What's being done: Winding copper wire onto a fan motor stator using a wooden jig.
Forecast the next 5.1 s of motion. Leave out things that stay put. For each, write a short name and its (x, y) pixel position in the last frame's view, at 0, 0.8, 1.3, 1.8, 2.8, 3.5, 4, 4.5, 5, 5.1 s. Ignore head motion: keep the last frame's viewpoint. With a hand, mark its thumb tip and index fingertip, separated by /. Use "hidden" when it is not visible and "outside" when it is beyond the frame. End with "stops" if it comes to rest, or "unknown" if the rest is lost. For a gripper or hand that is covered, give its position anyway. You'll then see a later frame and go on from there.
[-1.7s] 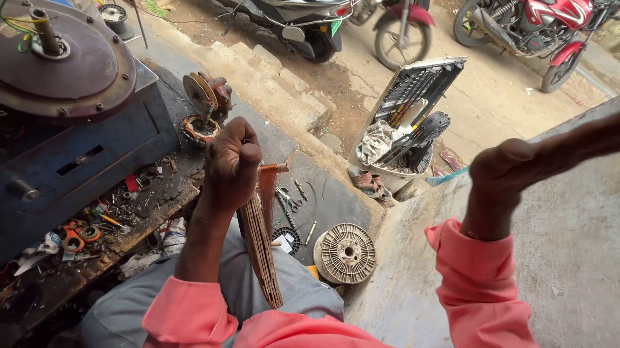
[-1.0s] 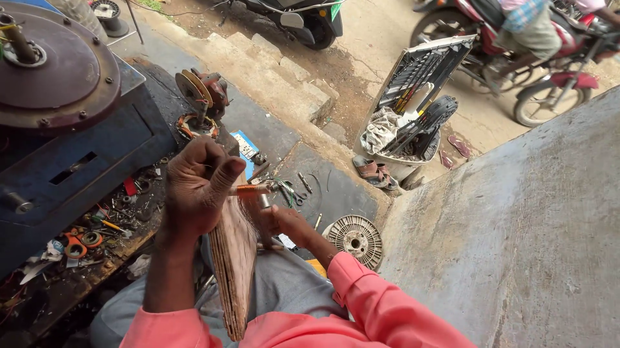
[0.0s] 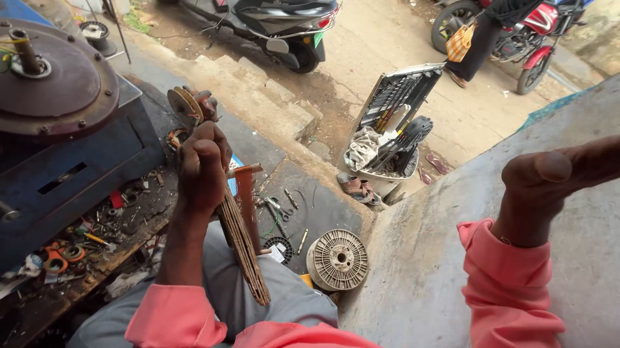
wooden winding jig with copper coil: (242, 237) (220, 233) (217, 229) (210, 231) (229, 234) (223, 249) (242, 244) (238, 243) (241, 239) (244, 242)
left hand: (200, 147)/(223, 155) (214, 150)/(205, 172) (200, 137)/(203, 158) (190, 126)/(197, 146) (201, 143)/(194, 163) (185, 161)/(181, 175) (232, 163)/(224, 177) (223, 168)/(214, 182) (228, 153)/(220, 168) (233, 154)/(225, 170)
right hand: (562, 166)/outside (261, 223)/(248, 227) (267, 261)/(265, 261) (270, 275)/(267, 268) (269, 281)/(265, 277) (270, 267)/(268, 266) (264, 245)/(256, 246) (262, 252)/(263, 256) (262, 281)/(256, 280) (259, 233)/(252, 231)

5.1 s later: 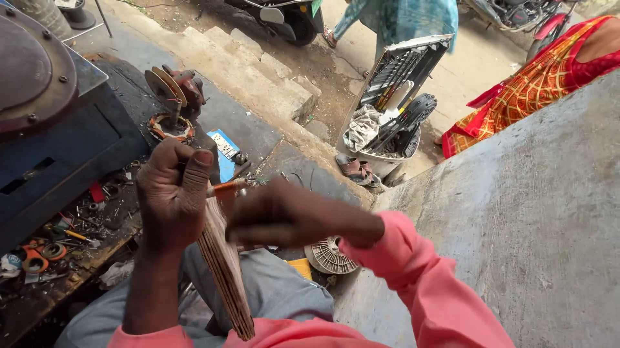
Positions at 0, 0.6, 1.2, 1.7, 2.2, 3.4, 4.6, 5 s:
wooden winding jig with copper coil: (223, 253) (206, 244) (210, 256) (204, 247) (217, 250) (216, 248) (209, 254) (218, 251)
left hand: (208, 154)/(200, 171) (168, 146)/(165, 163) (192, 161)/(185, 178) (181, 142)/(176, 162) (205, 154)/(201, 171) (208, 144)/(204, 160) (194, 155)/(192, 171) (207, 150)/(202, 167)
right hand: (240, 242)/(234, 238) (264, 276)/(258, 270) (251, 217)/(255, 218) (262, 272)/(252, 271) (258, 238)/(264, 244) (250, 281)/(242, 277) (258, 233)/(252, 235) (255, 264)/(248, 261)

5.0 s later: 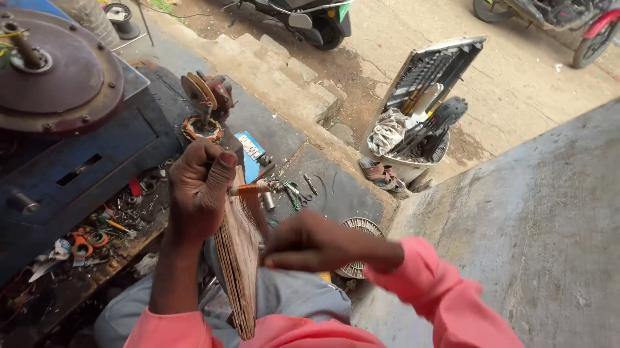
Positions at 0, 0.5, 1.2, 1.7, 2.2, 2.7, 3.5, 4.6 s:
wooden winding jig with copper coil: (238, 251) (226, 244) (236, 247) (238, 252) (221, 246) (229, 254) (222, 249) (228, 243)
left hand: (231, 155)/(226, 171) (193, 155)/(190, 171) (217, 163)/(215, 175) (231, 162)/(225, 176) (200, 147)/(200, 164) (227, 158)/(221, 175) (218, 151)/(213, 171) (225, 145)/(219, 166)
right hand: (273, 266)/(267, 262) (284, 258)/(280, 254) (277, 240)/(277, 238) (263, 205)/(257, 204) (288, 274)/(282, 268) (269, 201)/(272, 205) (286, 232)/(276, 231) (274, 248)/(271, 249)

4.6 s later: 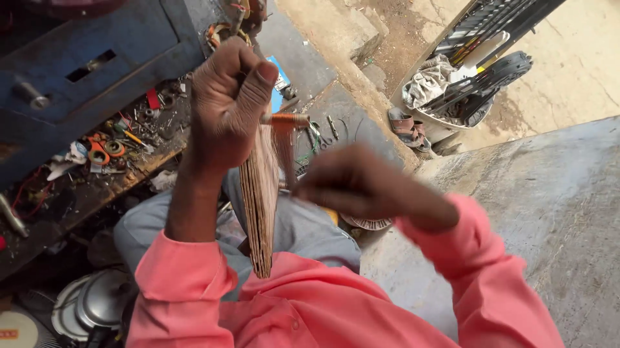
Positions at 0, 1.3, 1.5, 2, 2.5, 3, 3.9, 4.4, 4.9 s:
wooden winding jig with copper coil: (260, 189) (262, 187) (266, 190) (272, 194) (269, 190) (266, 197) (262, 199) (264, 193) (255, 193)
left hand: (270, 69)/(258, 95) (250, 64)/(245, 85) (262, 64)/(255, 85) (275, 86)/(267, 98) (263, 70)/(254, 89) (271, 92)/(262, 110) (265, 96)/(255, 111) (256, 76)/(247, 94) (237, 86)/(232, 102)
right hand: (305, 199)/(300, 199) (308, 209)/(304, 206) (294, 211)/(291, 205) (302, 91)/(300, 94) (296, 231)/(289, 225) (295, 174)/(292, 173) (297, 135)/(298, 140) (295, 239)/(288, 235) (295, 186)/(294, 185)

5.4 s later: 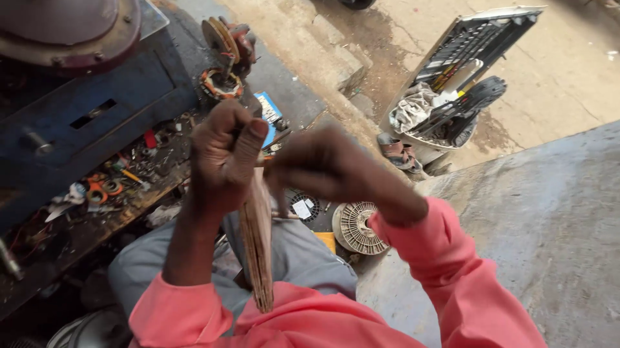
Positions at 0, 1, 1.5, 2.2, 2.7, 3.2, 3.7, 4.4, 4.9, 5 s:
wooden winding jig with copper coil: (256, 232) (243, 226) (249, 218) (239, 220) (245, 232) (248, 229) (231, 229) (245, 227) (240, 214) (241, 219)
left hand: (261, 122)/(248, 144) (243, 127)/(236, 142) (245, 115)/(237, 133) (213, 115)/(211, 132) (239, 132)/(232, 149) (249, 126)/(243, 142) (220, 126)/(222, 139) (242, 128)/(235, 147) (218, 106)/(217, 130) (227, 114)/(225, 134)
right hand: (282, 177)/(276, 179) (283, 142)/(287, 144) (277, 256)/(274, 252) (287, 252)/(284, 249) (307, 188)/(290, 186) (294, 265)/(286, 265) (296, 224)/(293, 223) (272, 129)/(277, 131) (292, 270)/(286, 265) (289, 248)/(283, 246)

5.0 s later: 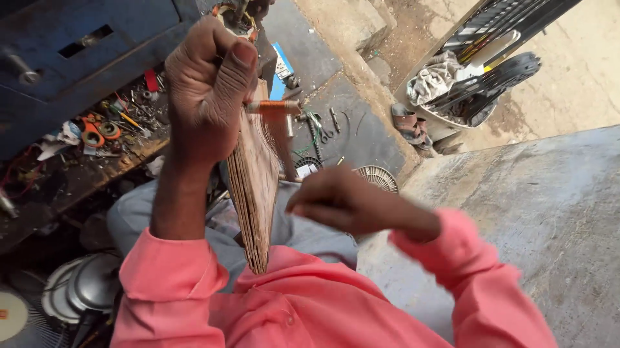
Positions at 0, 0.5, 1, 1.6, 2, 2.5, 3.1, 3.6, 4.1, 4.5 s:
wooden winding jig with copper coil: (254, 179) (250, 190) (267, 192) (266, 161) (254, 187) (266, 188) (238, 164) (254, 182) (257, 180) (247, 180)
left hand: (246, 52)/(240, 79) (255, 63)/(249, 86) (279, 78)/(267, 99) (263, 23)/(265, 60) (255, 62)/(246, 88) (270, 65)/(262, 86) (193, 39)/(197, 73) (245, 53)/(243, 82) (253, 48)/(256, 77) (231, 51)/(240, 78)
right hand: (300, 214)/(293, 210) (309, 191)/(309, 195) (305, 78)/(303, 77) (309, 218)/(302, 215) (304, 170)/(298, 170) (318, 138)/(313, 134) (297, 228)/(290, 222) (299, 129)/(298, 128) (307, 178)/(300, 178) (305, 189)/(302, 186)

